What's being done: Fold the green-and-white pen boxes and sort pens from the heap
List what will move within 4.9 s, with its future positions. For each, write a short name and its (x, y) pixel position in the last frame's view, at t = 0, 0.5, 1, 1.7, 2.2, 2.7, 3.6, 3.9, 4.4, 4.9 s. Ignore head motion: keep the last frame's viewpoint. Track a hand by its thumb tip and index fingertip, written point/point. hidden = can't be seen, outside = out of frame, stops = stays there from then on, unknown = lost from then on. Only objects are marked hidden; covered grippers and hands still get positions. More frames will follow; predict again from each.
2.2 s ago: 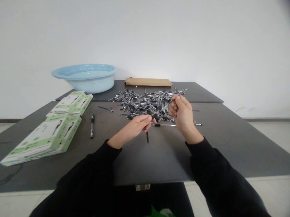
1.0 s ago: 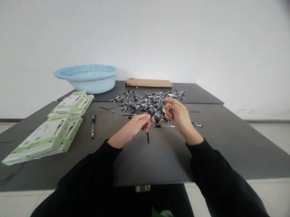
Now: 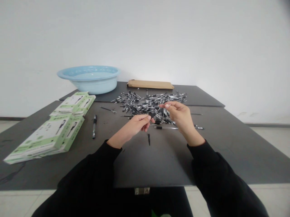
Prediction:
left hand: (153, 117)/(153, 125) (155, 119)/(154, 127) (155, 118)/(154, 127) (155, 118)/(154, 126) (153, 118)/(155, 124) (152, 117)/(154, 126) (152, 115)/(151, 119) (150, 112)/(151, 119) (151, 112)/(152, 121) (146, 111)/(154, 120)
right hand: (164, 105)/(165, 106) (163, 106)/(160, 107) (161, 108)/(158, 110) (158, 110)/(156, 110) (157, 110)/(154, 112) (163, 105)/(161, 108) (160, 107)/(157, 109) stops

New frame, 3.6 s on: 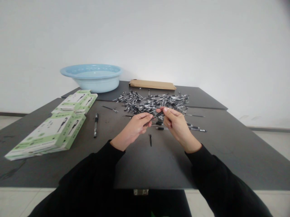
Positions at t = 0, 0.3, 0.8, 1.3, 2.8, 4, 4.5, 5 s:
black and clear gel pen: (152, 119) (152, 119) (152, 119) (151, 121) (157, 125) (155, 122) stops
left hand: (155, 115)/(154, 120) (152, 113)/(154, 120) (153, 113)/(154, 121) (149, 111)/(156, 120) (151, 115)/(161, 124) (159, 120)/(158, 128) (157, 121)/(157, 126) (159, 121)/(155, 128)

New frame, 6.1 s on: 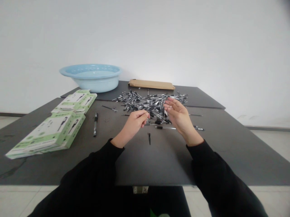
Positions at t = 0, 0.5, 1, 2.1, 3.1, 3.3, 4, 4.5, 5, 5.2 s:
black and clear gel pen: (147, 116) (151, 122) (152, 122) (152, 120) (147, 119) (148, 119) (147, 121) (140, 116) (144, 117) (146, 116)
left hand: (150, 114)/(149, 120) (154, 122)/(153, 127) (155, 121)/(154, 127) (155, 119)/(155, 125) (151, 114)/(150, 127) (151, 113)/(149, 128) (149, 115)/(151, 129) (144, 107)/(145, 116) (147, 109)/(149, 118) (150, 111)/(149, 121)
right hand: (166, 108)/(168, 99) (168, 105)/(168, 103) (167, 105)/(167, 104) (164, 106)/(161, 105) (149, 121)/(148, 124) (149, 121)/(148, 125) (150, 121)/(148, 123) (149, 124)/(151, 126) (151, 137)/(149, 134) (151, 136)/(148, 136)

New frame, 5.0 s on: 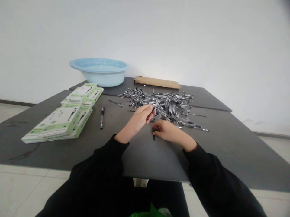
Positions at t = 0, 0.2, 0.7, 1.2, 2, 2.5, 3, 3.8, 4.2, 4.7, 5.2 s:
black and clear gel pen: (150, 113) (152, 112) (149, 113) (153, 114) (152, 116) (152, 115) (153, 115) (155, 119) stops
black pen cap: (154, 136) (153, 136) (156, 127) (164, 111) (164, 111) (164, 110) (164, 111) (165, 116) (167, 113) (165, 112) (165, 112)
left hand: (153, 106)/(155, 114) (157, 108)/(155, 117) (158, 113)/(157, 114) (157, 113)/(156, 118) (159, 116)/(159, 116) (159, 116)/(158, 115) (160, 115)/(160, 113) (162, 119)/(162, 119) (164, 116)/(165, 118) (164, 117)/(161, 125) (163, 116)/(160, 125)
right hand: (155, 133)/(153, 131) (154, 133)/(152, 133) (157, 125)/(155, 125) (162, 112)/(161, 110) (164, 111)/(164, 108) (164, 110)/(164, 108) (166, 110)/(165, 108) (167, 113)/(163, 114) (170, 108)/(164, 110) (168, 108)/(163, 111) (167, 108)/(161, 111)

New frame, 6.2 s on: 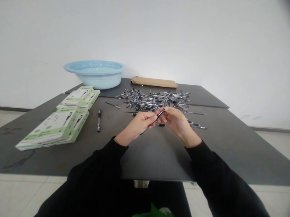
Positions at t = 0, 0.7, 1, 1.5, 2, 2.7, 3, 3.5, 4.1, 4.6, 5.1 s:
black and clear gel pen: (153, 121) (157, 121) (159, 117) (164, 118) (165, 119) (155, 114) (109, 112) (97, 118) stops
black pen cap: (161, 113) (164, 112) (168, 109) (172, 110) (173, 111) (165, 106) (117, 105) (102, 112) (103, 112) (100, 113) (99, 113)
left hand: (161, 116)/(158, 125) (162, 117)/(162, 120) (162, 118)/(161, 125) (166, 120)/(163, 127) (167, 122)/(161, 131) (156, 115)/(155, 120) (110, 113)/(110, 115) (99, 116)/(98, 119) (102, 118)/(98, 119) (102, 119)/(99, 121) (101, 118)/(92, 117)
right hand: (164, 108)/(159, 112) (167, 105)/(163, 108) (172, 102)/(166, 107) (175, 102)/(171, 118) (175, 103)/(173, 119) (169, 103)/(160, 109) (156, 111)/(152, 118) (149, 119)/(148, 127) (145, 127)/(145, 136) (144, 130)/(145, 138) (144, 132)/(146, 140)

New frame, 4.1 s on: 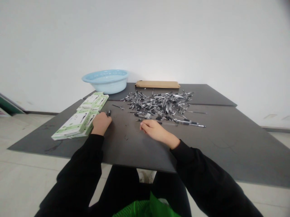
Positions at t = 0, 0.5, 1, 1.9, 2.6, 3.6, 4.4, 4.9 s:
left hand: (109, 118)/(106, 119) (109, 119)/(107, 121) (108, 118)/(101, 117) (111, 113)/(107, 109) (114, 115)/(109, 111) (131, 132)/(132, 131) (123, 129)/(124, 129) (71, 135)/(49, 134)
right hand: (141, 124)/(141, 132) (141, 127)/(141, 134) (140, 129)/(142, 135) (140, 132)/(145, 137) (141, 133)/(145, 139) (139, 137)/(143, 144) (140, 138)/(144, 145) (139, 137)/(146, 141)

